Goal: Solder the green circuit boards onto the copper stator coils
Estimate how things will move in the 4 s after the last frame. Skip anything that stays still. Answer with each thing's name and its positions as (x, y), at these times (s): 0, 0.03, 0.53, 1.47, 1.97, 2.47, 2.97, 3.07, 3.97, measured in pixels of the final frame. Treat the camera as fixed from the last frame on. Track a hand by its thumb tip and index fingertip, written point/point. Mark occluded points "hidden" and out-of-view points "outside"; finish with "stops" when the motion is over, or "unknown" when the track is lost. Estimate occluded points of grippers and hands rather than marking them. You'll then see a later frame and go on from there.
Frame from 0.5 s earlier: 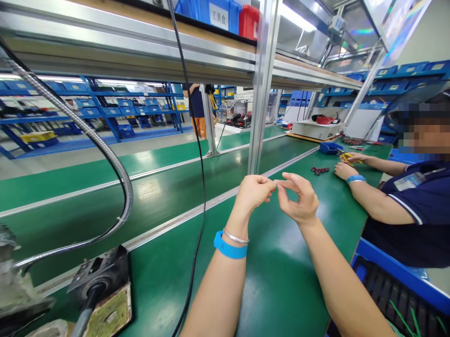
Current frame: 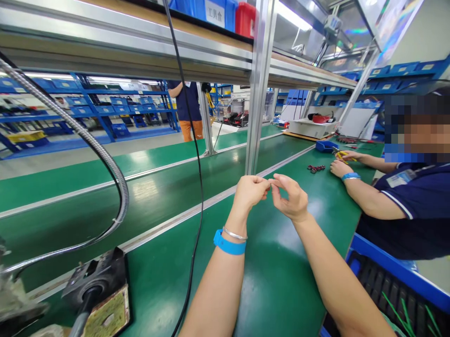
copper stator coil with green circuit board: hidden hidden (322, 189) (272, 225) hidden hidden hidden hidden hidden
left hand: (268, 185)/(269, 190) (267, 185)/(267, 191) (262, 195)/(259, 198) (276, 231)/(275, 220) unknown

